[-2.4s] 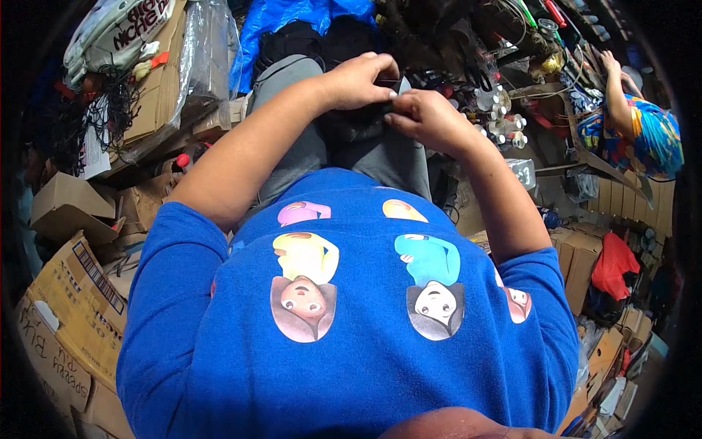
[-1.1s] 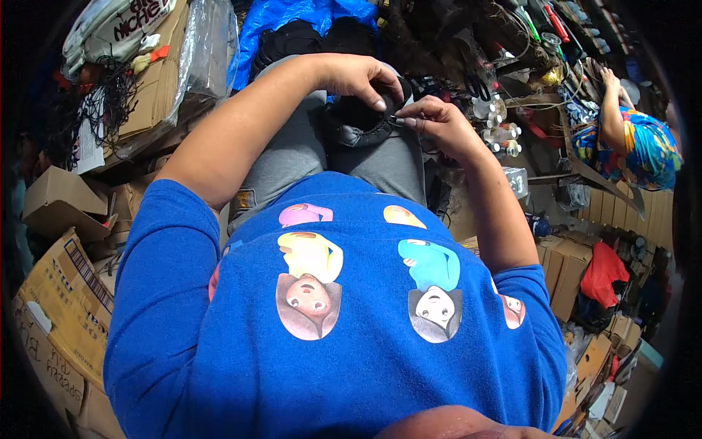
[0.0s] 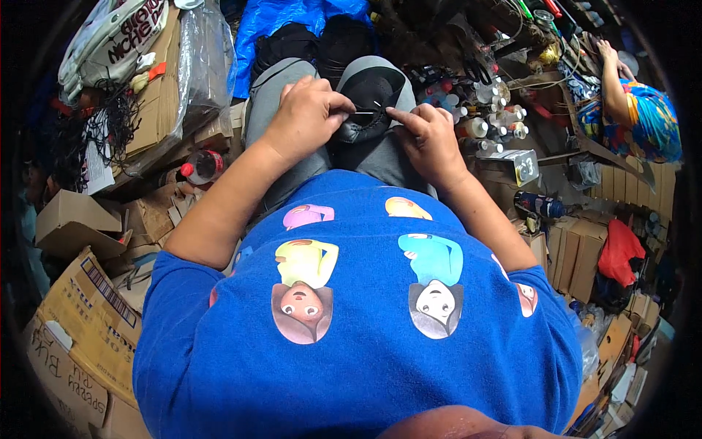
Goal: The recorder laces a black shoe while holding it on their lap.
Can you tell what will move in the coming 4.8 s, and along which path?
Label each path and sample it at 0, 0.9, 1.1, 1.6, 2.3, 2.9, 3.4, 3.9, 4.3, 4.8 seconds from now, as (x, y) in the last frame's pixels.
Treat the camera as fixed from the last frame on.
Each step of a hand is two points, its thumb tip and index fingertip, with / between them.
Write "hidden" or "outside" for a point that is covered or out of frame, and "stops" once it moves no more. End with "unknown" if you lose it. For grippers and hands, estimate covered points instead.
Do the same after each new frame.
black shoelace: (373, 112) (381, 111) (383, 111) (386, 111) (402, 112) (374, 108) (373, 103) (373, 101) (372, 106) (404, 105)
left hand: (336, 113)/(349, 107) (356, 108)/(366, 104) (361, 106)/(373, 101) (372, 113)/(375, 106) (369, 104)/(372, 98) (316, 101)/(326, 96) (370, 120)/(372, 128) unknown
right hand: (403, 133)/(390, 115) (416, 118)/(395, 107) (408, 119)/(392, 106) (394, 116)/(390, 107) (439, 116)/(438, 115) (418, 111)/(413, 107) (407, 93)/(391, 93) (533, 191)/(538, 181) (415, 123)/(418, 129) (428, 101)/(422, 91)

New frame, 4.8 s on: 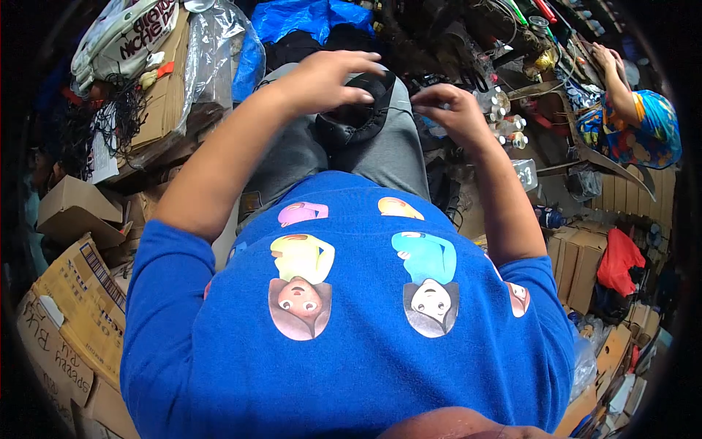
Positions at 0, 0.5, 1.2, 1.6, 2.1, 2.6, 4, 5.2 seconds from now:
black shoelace: (399, 110) (393, 115) (385, 116) (390, 110) (395, 104) (373, 110) (393, 113) (390, 114)
left hand: (358, 95)/(374, 71) (378, 110)/(380, 97) (369, 111)/(386, 106) (362, 108)/(381, 100) (303, 88)/(290, 95) (298, 30)/(300, 52) (379, 105)/(393, 100) (379, 106)/(394, 102)
right hand: (423, 106)/(418, 96) (404, 115)/(396, 108) (398, 130)/(390, 117) (390, 113)/(387, 112) (417, 97)/(413, 90) (458, 130)/(450, 133) (421, 125)/(408, 113) (417, 117)/(401, 111)

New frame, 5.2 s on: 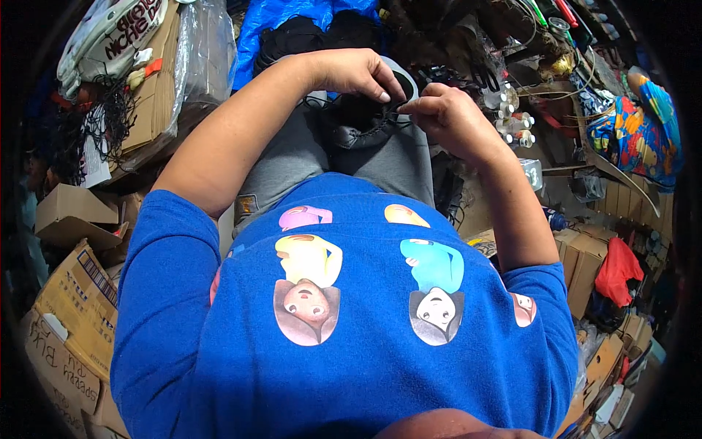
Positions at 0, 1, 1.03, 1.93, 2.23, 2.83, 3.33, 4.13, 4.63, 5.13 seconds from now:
black shoelace: (395, 116) (279, 95) (279, 95) (348, 107) (364, 109) (365, 110) (373, 113) stops
left hand: (383, 105)/(400, 100) (356, 146)/(358, 124) (355, 147)/(358, 124) (289, 113)/(316, 101) (336, 109)/(352, 100) (345, 115)/(360, 108) (349, 108)/(363, 106) (342, 108)/(360, 100) (348, 118)/(355, 105) (351, 111)/(350, 105)
right hand: (423, 119)/(407, 112) (385, 101)/(399, 106) (382, 101)/(396, 106) (398, 139)/(383, 121) (415, 134)/(388, 115) (407, 121)/(388, 112) (404, 127)/(387, 113) (400, 121)/(382, 106) stops

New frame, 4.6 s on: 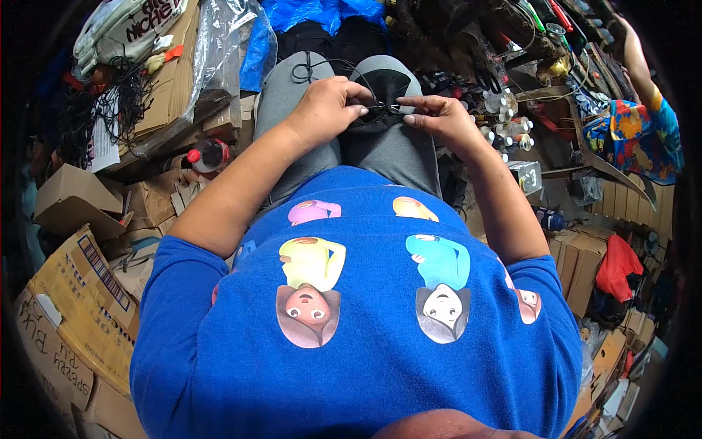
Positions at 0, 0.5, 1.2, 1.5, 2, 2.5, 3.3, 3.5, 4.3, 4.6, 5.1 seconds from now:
black shoe: (380, 102) (381, 101) (370, 107) (373, 101) (379, 99) (386, 99) (392, 103) (397, 100) (370, 105) stops
black shoelace: (378, 106) (383, 106) (385, 105) (387, 105) (384, 108) (385, 110) (412, 111) (416, 107) (402, 112) (404, 107) (378, 103)
left hand: (363, 113)/(370, 101) (366, 105)/(365, 101) (389, 84)/(387, 77) (372, 83)/(369, 75) (361, 110)/(367, 96) (377, 115)/(379, 107) (373, 105)/(377, 100) (376, 102)/(378, 98) (281, 98)/(289, 90) (353, 43)/(363, 44) (298, 115)/(299, 109)
right hand: (408, 123)/(399, 103) (411, 120)/(398, 103) (403, 116)/(394, 102) (404, 120)/(395, 105) (403, 122)/(394, 106) (392, 111)/(395, 108) (449, 109)/(450, 107) (448, 86)/(451, 76) (435, 107)/(438, 108) (406, 59)/(399, 67) (456, 124)/(444, 118)

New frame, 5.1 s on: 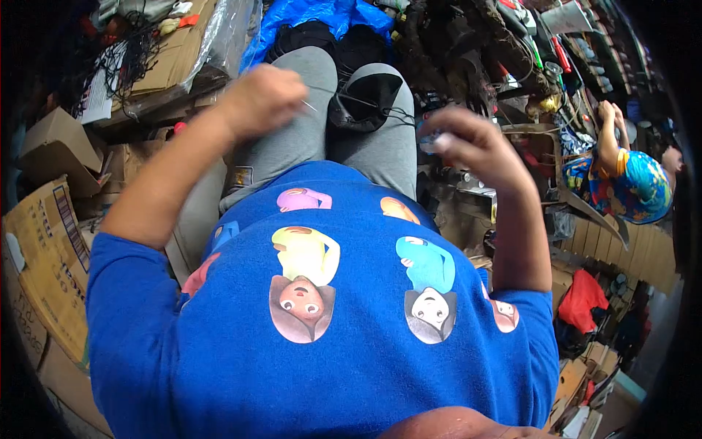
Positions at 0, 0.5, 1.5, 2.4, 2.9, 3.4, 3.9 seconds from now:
black shoelace: (373, 106) (358, 103) (401, 118) (389, 114) (398, 118) (378, 110) (389, 122)
left hand: (293, 105)/(295, 98) (99, 27)/(101, 23) (379, 106)/(388, 89) (366, 116)/(387, 114) (336, 115)/(343, 91) (341, 33)/(317, 58) (376, 93)/(383, 77)
right hand: (444, 138)/(433, 130) (511, 198)/(516, 183) (408, 113)/(405, 104) (402, 132)/(395, 130) (405, 117)/(405, 112) (456, 107)/(448, 137) (405, 124)/(410, 121)

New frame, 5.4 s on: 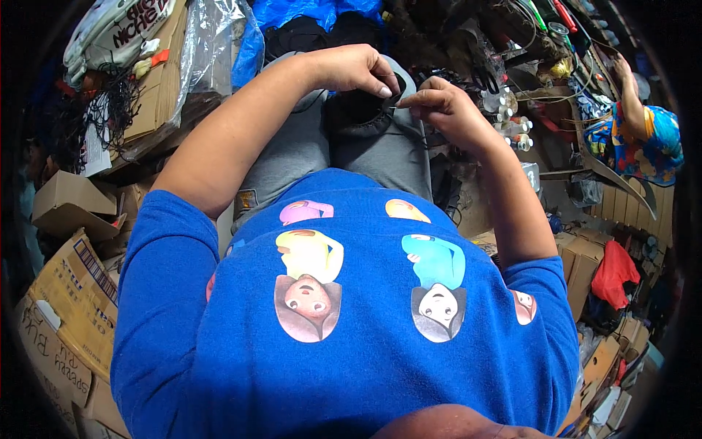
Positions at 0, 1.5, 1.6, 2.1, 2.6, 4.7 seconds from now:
black shoelace: (393, 112) (373, 108) (373, 108) (376, 107) (378, 107) (362, 103)
left hand: (383, 98)/(393, 92) (349, 110)/(364, 100) (349, 110)/(364, 101) (354, 120)/(367, 107) (371, 111)/(368, 103) (71, 85)/(68, 78)
right hand: (421, 115)/(404, 105) (427, 117)/(393, 106) (428, 116)/(395, 106) (405, 123)/(392, 107) (386, 111)/(393, 107) (545, 181)/(549, 168)

